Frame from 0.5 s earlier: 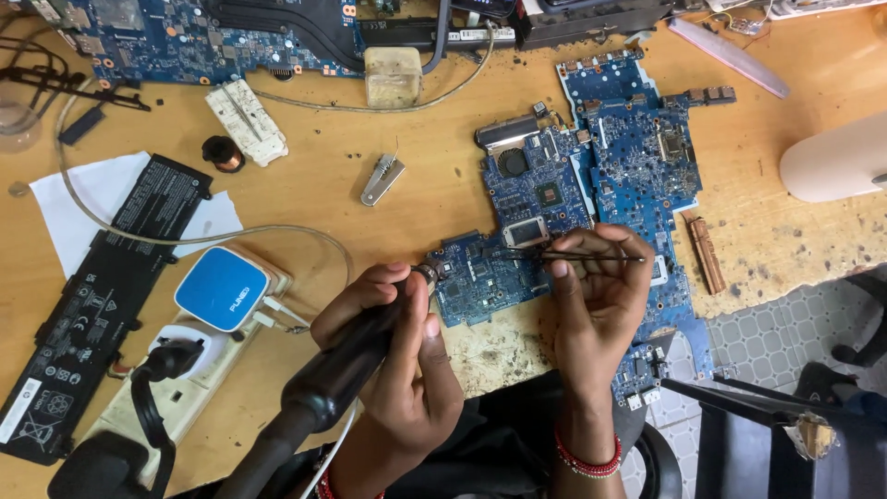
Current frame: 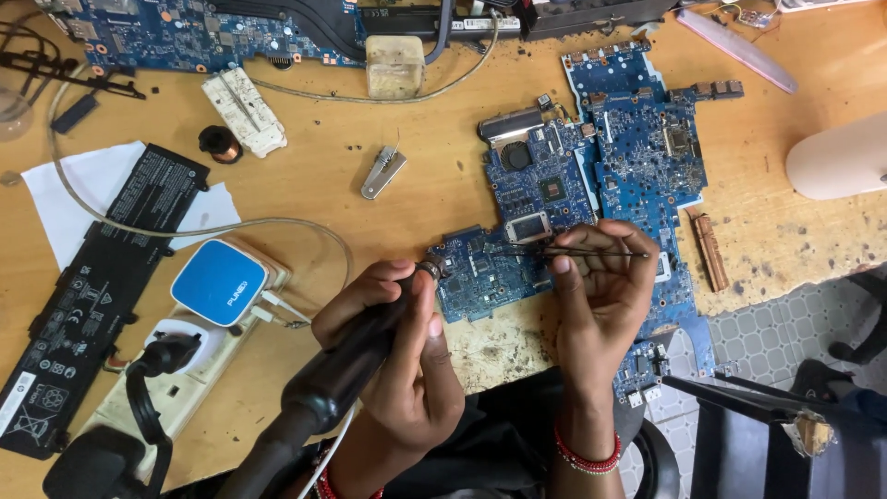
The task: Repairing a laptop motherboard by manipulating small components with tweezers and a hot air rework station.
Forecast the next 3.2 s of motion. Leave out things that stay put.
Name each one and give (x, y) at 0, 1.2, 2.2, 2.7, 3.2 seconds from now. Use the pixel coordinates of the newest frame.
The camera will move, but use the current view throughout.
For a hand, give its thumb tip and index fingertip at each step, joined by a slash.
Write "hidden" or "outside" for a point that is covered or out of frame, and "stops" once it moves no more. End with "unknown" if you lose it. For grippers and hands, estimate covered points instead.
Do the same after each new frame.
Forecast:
black tweezers: (579, 251) (581, 249) (582, 249) (548, 249) (542, 249)
right hand: (561, 257)/(602, 233) (562, 253)/(602, 234) (568, 247)/(585, 245) (534, 248)/(549, 242) (532, 248)/(549, 243)

